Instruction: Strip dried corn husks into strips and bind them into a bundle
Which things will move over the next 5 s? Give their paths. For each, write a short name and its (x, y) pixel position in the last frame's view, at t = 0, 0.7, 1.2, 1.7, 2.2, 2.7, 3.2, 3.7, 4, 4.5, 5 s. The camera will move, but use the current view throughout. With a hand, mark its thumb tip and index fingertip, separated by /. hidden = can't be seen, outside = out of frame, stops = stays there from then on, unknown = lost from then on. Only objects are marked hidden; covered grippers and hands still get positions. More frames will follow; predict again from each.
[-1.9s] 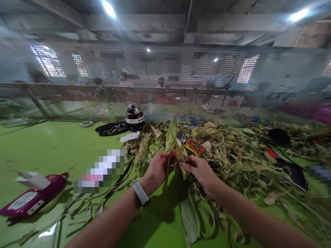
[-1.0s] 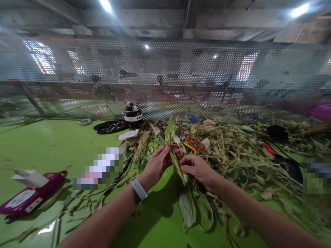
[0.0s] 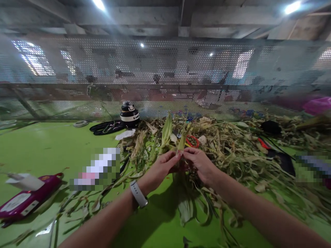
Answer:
bunch of thin corn husk strips: (180, 146) (157, 138) (173, 147) (176, 148) (178, 158) (178, 157) (178, 157) (178, 158) (179, 160) (179, 163) (180, 168)
wide pale green corn husk: (185, 203) (184, 196) (185, 167) (188, 170) (187, 170) (188, 171) (191, 172) (192, 173) (193, 174) (192, 175) (186, 167)
left hand: (182, 157)/(185, 158) (160, 145)/(158, 147) (183, 159)/(177, 165) (183, 161)/(174, 171) (184, 170)/(182, 172) (183, 170)/(178, 173) (183, 170)/(178, 173) (182, 170)/(180, 172) (183, 172)/(179, 173) (183, 173)/(182, 177) (184, 174)/(180, 176)
right hand: (179, 153)/(182, 156) (181, 182)/(189, 182) (185, 154)/(191, 156) (184, 164)/(184, 168) (186, 171)/(183, 174) (187, 170)/(184, 172) (186, 170)/(184, 171) (187, 172)/(187, 175) (187, 172)/(185, 175) (186, 174)/(180, 174) (185, 178)/(182, 178)

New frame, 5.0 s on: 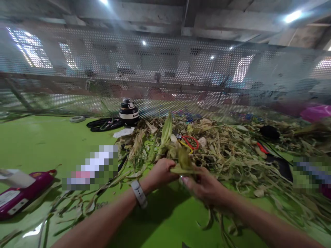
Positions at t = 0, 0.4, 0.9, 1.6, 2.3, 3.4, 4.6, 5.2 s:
bunch of thin corn husk strips: (179, 169) (158, 143) (179, 157) (176, 154) (171, 150) (178, 160) (187, 175) (178, 168)
wide pale green corn husk: (186, 169) (224, 162) (194, 166) (189, 163) (184, 155) (189, 168) (184, 177) (188, 170)
left hand: (183, 175)/(179, 177) (163, 150)/(158, 156) (187, 168)/(184, 172) (187, 166)/(183, 169) (181, 162)/(176, 167) (185, 172)/(182, 175) (175, 179)/(183, 180) (170, 172)/(173, 174)
right hand: (184, 179)/(181, 180) (213, 151)/(211, 153) (186, 164)/(187, 166) (194, 167)/(196, 167) (193, 156)/(193, 158) (188, 173)/(186, 176) (185, 179)/(183, 182) (189, 177)/(186, 182)

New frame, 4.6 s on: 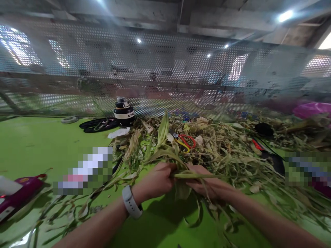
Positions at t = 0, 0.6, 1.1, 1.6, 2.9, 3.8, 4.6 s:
bunch of thin corn husk strips: (184, 175) (176, 167) (156, 139) (165, 145) (172, 151) (180, 159) (182, 162)
wide pale green corn husk: (182, 176) (185, 170) (275, 131) (191, 173) (190, 171) (194, 178) (190, 180)
left hand: (173, 179)/(180, 179) (168, 173)/(170, 174) (169, 154)/(161, 159) (180, 160)/(172, 167) (184, 164)/(183, 167) (190, 178)/(183, 182) (188, 179)/(184, 185)
right hand: (182, 179)/(181, 181) (186, 177)/(183, 182) (247, 138)/(243, 153) (182, 174)/(188, 181) (194, 165)/(196, 169) (191, 175)/(190, 184) (190, 179)/(190, 185)

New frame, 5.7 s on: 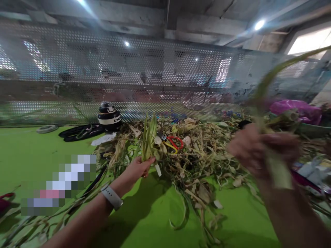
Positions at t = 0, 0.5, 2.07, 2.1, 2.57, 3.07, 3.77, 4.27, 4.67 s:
bunch of thin corn husk strips: (145, 145) (151, 148) (162, 158) (162, 158) (166, 163) (175, 163) (179, 161) (173, 154) (172, 154)
wide pale green corn husk: (265, 131) (180, 163) (182, 162) (182, 162) (182, 160) (181, 161) (184, 165) (181, 154) (180, 154)
left hand: (157, 159)/(147, 168) (169, 166)/(158, 175) (171, 171)/(175, 178) (172, 171)/(176, 179) (174, 194)/(179, 176) (178, 187)/(181, 185) (175, 176)/(177, 183) (174, 171)/(176, 176) (172, 169)/(175, 173)
right hand: (256, 132)/(258, 150) (170, 177)/(181, 183) (164, 182)/(167, 183) (164, 183)/(167, 184) (164, 186)/(166, 178) (165, 184)/(165, 180) (194, 142)/(200, 150) (172, 166)/(175, 167) (173, 166)/(175, 167)

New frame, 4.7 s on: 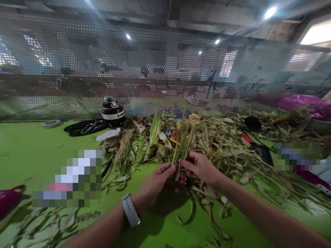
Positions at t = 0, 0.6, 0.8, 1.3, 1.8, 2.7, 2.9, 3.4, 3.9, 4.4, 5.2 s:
bunch of thin corn husk strips: (178, 150) (180, 149) (179, 149) (172, 152) (173, 154) (173, 154) (173, 152) (173, 153) (173, 154) (170, 153) (176, 159)
wide pale green corn husk: (187, 150) (188, 148) (187, 148) (183, 151) (183, 150) (183, 153) (184, 151) (183, 152) (182, 153) (186, 151) (199, 161)
left hand: (178, 166)/(181, 169) (180, 169)/(184, 170) (181, 171)/(185, 169) (180, 169)/(181, 166) (182, 170)/(182, 167) (180, 168)/(183, 164) (178, 168)/(182, 165) (179, 167)/(182, 166) (178, 167)/(181, 165) (177, 166)/(178, 163) (183, 173)/(183, 169)
right hand: (179, 162)/(181, 163) (180, 163)/(180, 164) (180, 162)/(181, 162) (181, 161)/(181, 159) (180, 161)/(182, 160) (180, 160)/(182, 165) (182, 160)/(183, 162) (181, 162)/(184, 162) (182, 163)/(181, 157) (181, 166)/(180, 164) (180, 171)/(183, 171)

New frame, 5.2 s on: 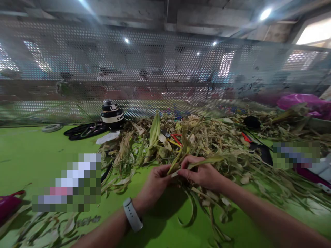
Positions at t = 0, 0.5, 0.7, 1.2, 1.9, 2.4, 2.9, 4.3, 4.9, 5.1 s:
bunch of thin corn husk strips: (176, 161) (178, 160) (173, 160) (170, 158) (173, 164) (172, 164) (169, 161) (171, 160) (180, 162) (179, 161)
wide pale green corn husk: (199, 163) (201, 162) (203, 170) (203, 176) (186, 165) (186, 162) (262, 116) hidden hidden hidden
left hand: (183, 175)/(183, 171) (181, 174)/(182, 165) (180, 171)/(179, 162) (179, 171)/(181, 164) (182, 174)/(182, 168) (183, 182)/(181, 173) (181, 178)/(177, 172) (183, 177)/(180, 173) (183, 176)/(181, 172) (181, 174)/(178, 169)
right hand: (180, 173)/(183, 173) (181, 167)/(179, 167) (180, 168)/(179, 170) (181, 168)/(183, 171) (180, 164)/(188, 170) (181, 162)/(183, 164) (253, 118)/(258, 122) (205, 144)/(206, 144) (181, 159)/(179, 161) (183, 157)/(180, 157)

